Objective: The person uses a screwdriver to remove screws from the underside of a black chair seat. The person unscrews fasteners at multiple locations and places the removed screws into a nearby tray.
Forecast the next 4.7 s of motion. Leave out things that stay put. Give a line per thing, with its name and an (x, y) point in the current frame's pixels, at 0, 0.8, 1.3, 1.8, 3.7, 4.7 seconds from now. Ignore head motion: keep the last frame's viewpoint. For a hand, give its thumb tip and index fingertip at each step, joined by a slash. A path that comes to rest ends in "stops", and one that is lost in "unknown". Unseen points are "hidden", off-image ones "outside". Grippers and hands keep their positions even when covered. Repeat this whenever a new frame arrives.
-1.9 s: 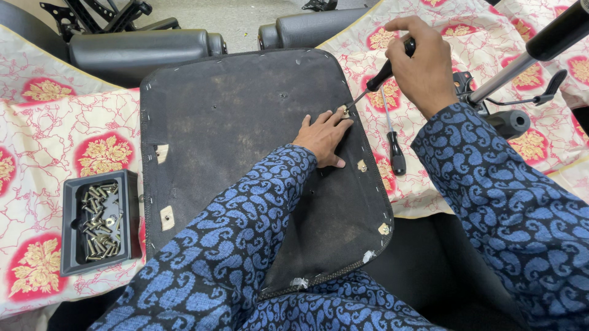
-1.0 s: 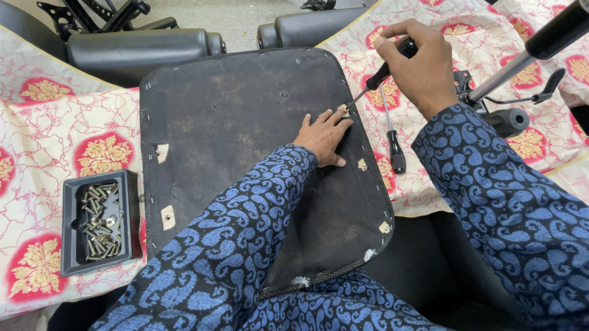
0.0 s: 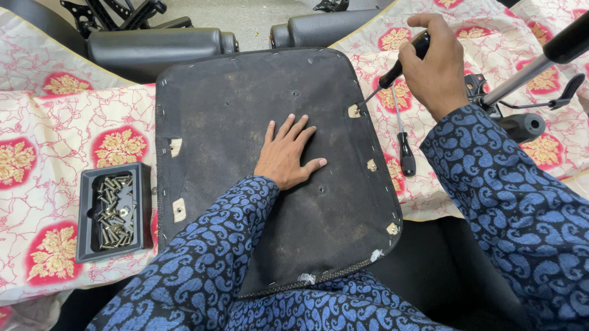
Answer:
left hand: (325, 163)/(311, 126) (311, 166)/(298, 131) (311, 167)/(297, 132) unknown
right hand: (406, 48)/(412, 20) (396, 45)/(404, 34) (397, 56)/(404, 33) (401, 49)/(408, 30) (401, 41)/(403, 41) (392, 50)/(404, 33)

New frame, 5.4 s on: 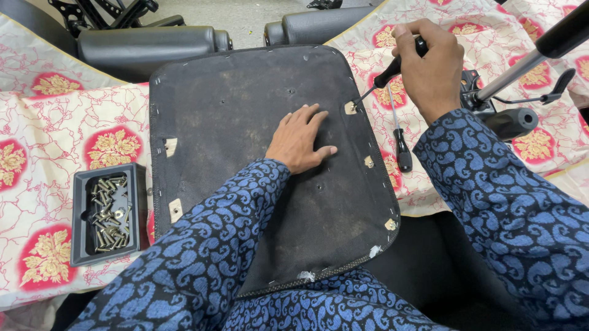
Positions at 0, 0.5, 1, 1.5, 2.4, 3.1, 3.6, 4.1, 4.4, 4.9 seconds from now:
left hand: (333, 152)/(323, 113) (349, 168)/(347, 140) stops
right hand: (401, 35)/(401, 34) (408, 34)/(409, 31) (403, 38)/(407, 26) (402, 37)/(407, 18) (408, 34)/(416, 14) (412, 32)/(416, 15) (407, 31)/(406, 23) (407, 27)/(404, 33) (409, 35)/(419, 20) (412, 35)/(414, 23)

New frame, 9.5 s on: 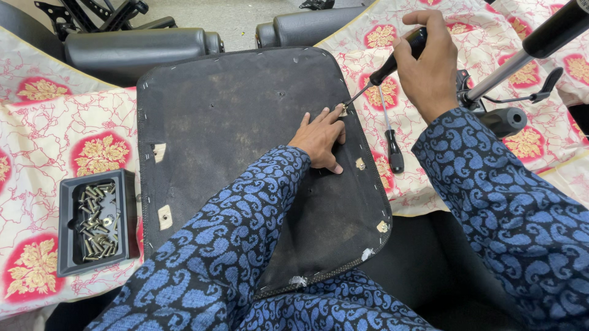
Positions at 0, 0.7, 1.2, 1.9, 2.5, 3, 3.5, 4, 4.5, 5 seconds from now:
right hand: (401, 42)/(408, 22) (403, 41)/(412, 10) (398, 43)/(408, 14) (400, 41)/(403, 14) (400, 36)/(409, 26) (398, 47)/(407, 30) (400, 42)/(406, 22) (403, 41)/(410, 19) (405, 39)/(415, 14) (396, 41)/(406, 20)

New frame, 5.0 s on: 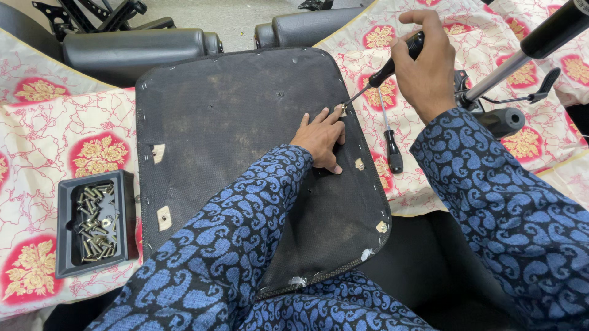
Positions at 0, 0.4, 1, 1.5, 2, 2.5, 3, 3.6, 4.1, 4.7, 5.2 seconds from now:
right hand: (396, 41)/(406, 20) (395, 33)/(400, 28) (399, 33)/(400, 26) (396, 34)/(401, 31) (395, 30)/(399, 21) (399, 30)/(398, 29) (397, 29)/(398, 24) (400, 34)/(408, 26) (399, 34)/(410, 32) (402, 41)/(415, 35) (402, 33)/(408, 35)

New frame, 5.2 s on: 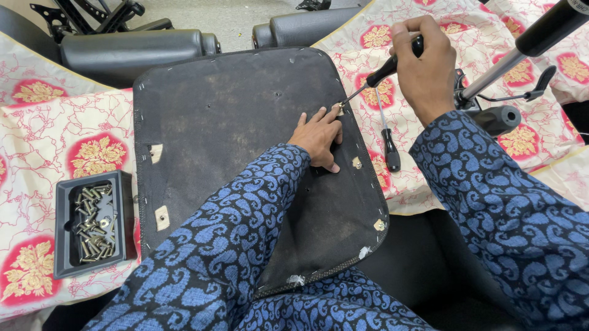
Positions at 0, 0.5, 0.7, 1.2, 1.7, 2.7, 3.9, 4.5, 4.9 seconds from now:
right hand: (397, 32)/(402, 34) (402, 41)/(408, 32) (402, 37)/(405, 30) (403, 38)/(405, 34) (396, 83)/(399, 73) (344, 109)/(352, 107) (339, 106)/(339, 99) stops

